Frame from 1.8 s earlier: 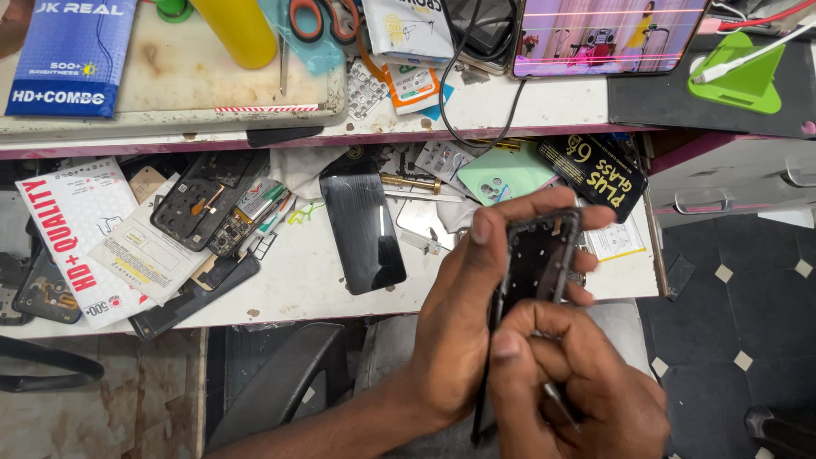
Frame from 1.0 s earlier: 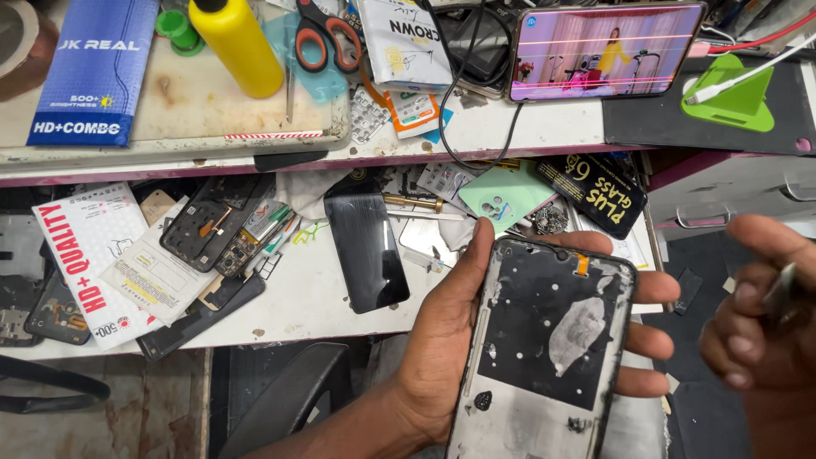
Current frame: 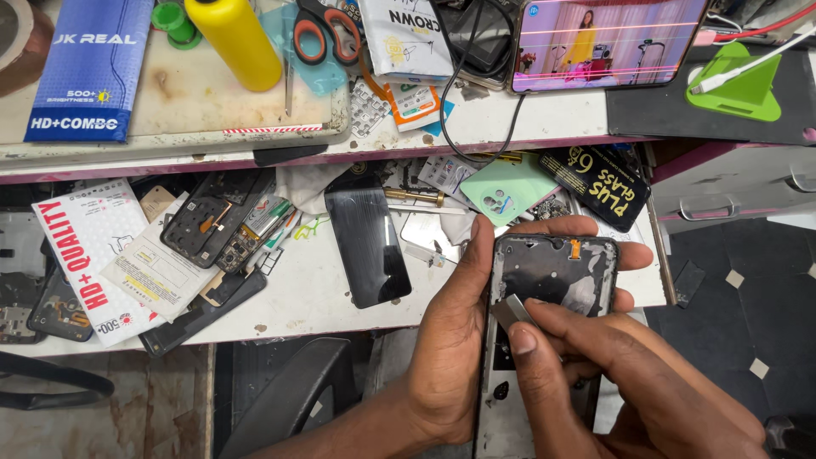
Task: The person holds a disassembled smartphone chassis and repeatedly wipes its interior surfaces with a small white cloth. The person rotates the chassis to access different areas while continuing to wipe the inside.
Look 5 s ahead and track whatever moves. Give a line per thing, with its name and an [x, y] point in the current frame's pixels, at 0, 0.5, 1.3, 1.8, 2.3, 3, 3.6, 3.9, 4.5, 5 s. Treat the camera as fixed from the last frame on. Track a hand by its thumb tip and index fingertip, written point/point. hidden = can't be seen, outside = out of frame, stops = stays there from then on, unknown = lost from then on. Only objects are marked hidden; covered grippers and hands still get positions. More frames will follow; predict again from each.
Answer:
small flat metal scraper blade: [513, 314] [511, 313] [527, 299] [509, 316] [526, 296] [518, 302] [533, 272] [521, 299] [533, 273] [532, 278]
left hand: [463, 214]/[584, 225] [463, 215]/[583, 224] [458, 224]/[583, 229] [465, 219]/[596, 233] [479, 236]/[593, 241] [472, 222]/[606, 238] [478, 236]/[586, 242] [469, 227]/[587, 236] [483, 242]/[584, 243] [480, 233]/[598, 249]
right hand: [528, 327]/[547, 296] [524, 341]/[545, 300] [537, 304]/[557, 283] [522, 336]/[543, 312] [528, 320]/[554, 299] [526, 324]/[547, 296] [547, 291]/[568, 275] [532, 307]/[550, 288] [546, 290]/[569, 276] [541, 294]/[567, 277]

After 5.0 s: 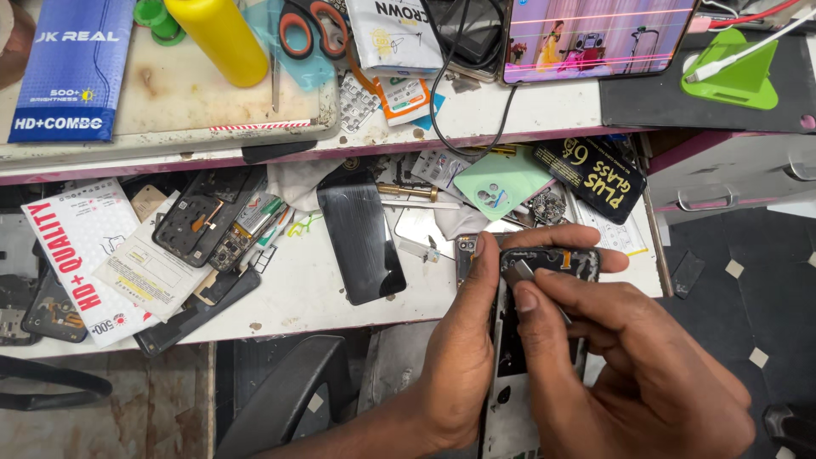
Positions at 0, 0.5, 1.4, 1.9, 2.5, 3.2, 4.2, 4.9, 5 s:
disassembled smartphone chassis: [539, 367] [538, 367] [543, 381] [544, 371] [543, 363] [525, 354] [525, 354] [534, 361] [533, 360]
small flat metal scraper blade: [520, 273] [525, 269] [560, 273] [522, 278] [508, 295] [507, 294] [515, 294] [634, 302] [665, 312]
left hand: [467, 228]/[587, 242] [471, 238]/[585, 250] [471, 236]/[579, 259] [471, 235]/[571, 239] [467, 242]/[575, 242] [454, 262]/[553, 252] [457, 265]/[555, 262] [443, 230]/[554, 227] [451, 227]/[558, 228]
right hand: [529, 289]/[556, 271] [541, 279]/[564, 273] [595, 265]/[613, 268] [529, 290]/[549, 269] [507, 313]/[531, 303] [505, 287]/[536, 279] [517, 294]/[551, 296] [633, 329]/[631, 279] [671, 333]/[656, 305]

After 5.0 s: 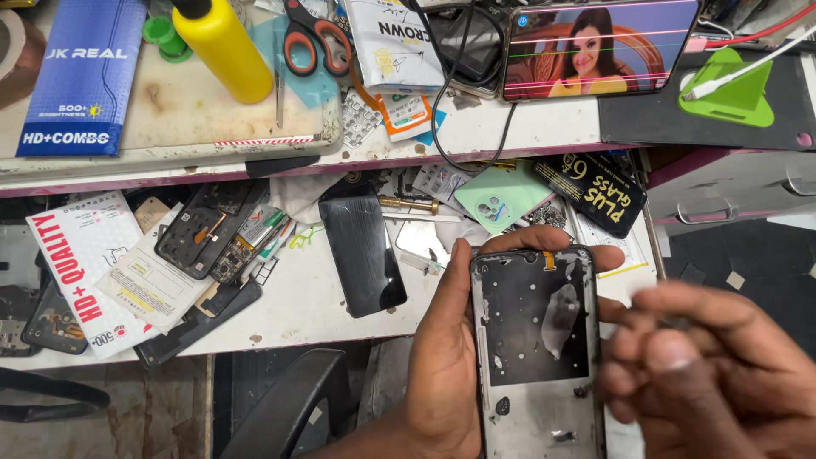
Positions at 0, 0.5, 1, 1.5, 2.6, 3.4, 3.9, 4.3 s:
disassembled smartphone chassis: [537, 375] [545, 386] [552, 395] [562, 394] [558, 396] [553, 404] stops
small flat metal scraper blade: [668, 325] [748, 315] [809, 308] [594, 314] [531, 288] [524, 304] [528, 290] [528, 303]
left hand: [454, 242]/[560, 243] [467, 232]/[571, 241] [473, 236]/[575, 266] [481, 251]/[602, 280] [497, 260]/[590, 262] [484, 262]/[539, 249] [491, 249]/[560, 241] [488, 245]/[622, 261]
right hand: [674, 347]/[659, 318] outside/[802, 315] [812, 300]/[783, 275] [595, 335]/[593, 309] [556, 299]/[558, 263] [558, 304]/[552, 281] [557, 298]/[552, 275] [554, 305]/[545, 278]

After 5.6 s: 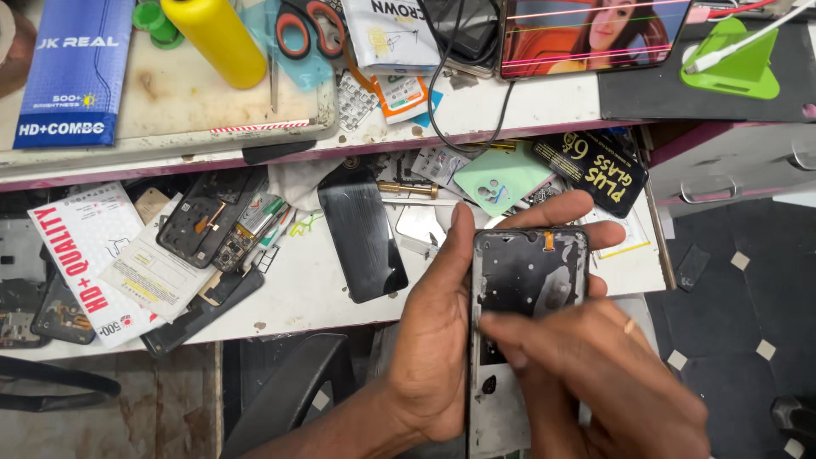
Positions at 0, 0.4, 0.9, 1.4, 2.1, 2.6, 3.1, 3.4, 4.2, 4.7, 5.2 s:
disassembled smartphone chassis: [527, 354] [526, 347] [534, 343] [528, 337] [523, 336] [528, 331] [520, 336] [515, 335] [513, 327] stops
small flat metal scraper blade: [491, 334] [497, 308] [510, 273] [509, 278] [488, 298] [494, 282] [484, 316] [480, 320] [475, 290] [469, 341] [474, 311]
left hand: [448, 199]/[583, 204] [469, 218]/[575, 195] [469, 213]/[579, 204] [456, 206]/[572, 195] [451, 199]/[572, 188] [453, 205]/[564, 192] [444, 203]/[559, 187] [440, 199]/[557, 181] [439, 198]/[552, 179] [428, 197]/[542, 173] [423, 202]/[533, 176]
right hand: [517, 322]/[498, 295] [519, 312]/[526, 289] [531, 281]/[541, 254] [518, 294]/[524, 267] [510, 297]/[514, 266] [521, 292]/[521, 263] [513, 303]/[506, 275] [515, 301]/[490, 273] [522, 318]/[492, 279] [503, 328]/[486, 303] [508, 323]/[494, 291]

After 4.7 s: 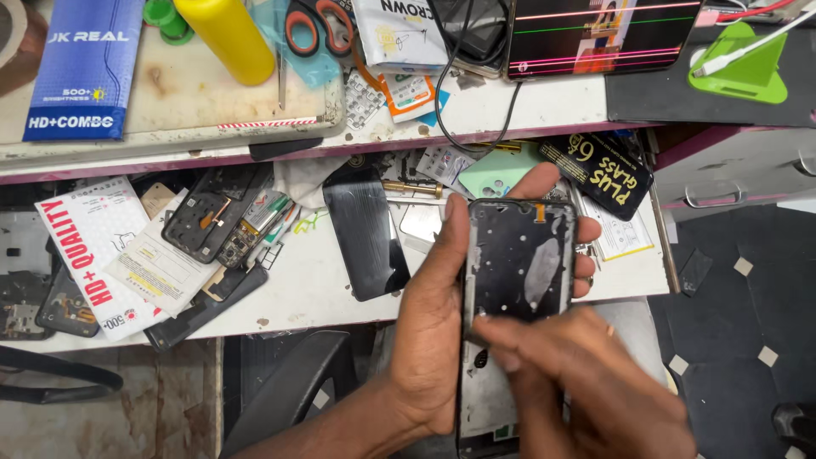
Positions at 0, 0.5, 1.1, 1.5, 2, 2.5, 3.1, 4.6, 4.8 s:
disassembled smartphone chassis: [515, 326] [517, 325] [513, 314] [511, 310] [494, 311] [490, 300] [520, 316] [556, 344] [555, 345]
small flat metal scraper blade: [477, 338] [483, 308] [477, 304] [473, 294] [459, 320] [608, 249] [675, 259] [532, 285] [530, 283]
left hand: [440, 194]/[552, 173] [434, 199]/[543, 175] [425, 182]/[540, 152] [424, 191]/[527, 155] [413, 199]/[511, 169] [419, 195]/[511, 205] [463, 208]/[564, 218] [482, 237]/[547, 230] [484, 233]/[551, 228]
right hand: [510, 325]/[495, 300] [516, 320]/[503, 289] [506, 313]/[493, 286] [512, 310]/[500, 285] [482, 314]/[474, 299] [623, 266]/[623, 231] [672, 266]/[660, 224] [557, 289]/[570, 259] [553, 294]/[567, 260]

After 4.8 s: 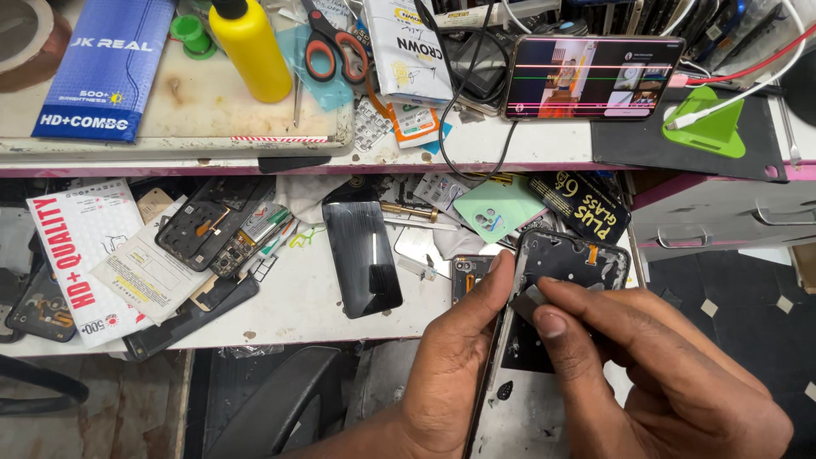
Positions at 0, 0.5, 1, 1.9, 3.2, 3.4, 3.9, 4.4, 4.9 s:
disassembled smartphone chassis: [551, 362] [545, 358] [552, 360] [526, 339] [506, 318] [506, 321] [494, 314] [494, 310] [512, 316]
small flat metal scraper blade: [529, 303] [514, 325] [521, 323] [493, 325] [472, 342] [473, 360] [458, 387] [554, 322] [487, 342]
left hand: [490, 255]/[546, 256] [486, 256]/[548, 253] [493, 260]/[576, 274] [468, 230]/[576, 254] [445, 220]/[560, 247] [444, 222]/[549, 253] [438, 216]/[539, 237] [430, 213]/[540, 248] [448, 222]/[548, 243]
right hand: [550, 314]/[563, 284] [547, 337]/[550, 308] [561, 353]/[559, 324] [528, 361]/[531, 339] [498, 349]/[489, 336] [498, 357]/[484, 347] [489, 368]/[475, 351] [569, 326]/[576, 300] [510, 345]/[519, 328]

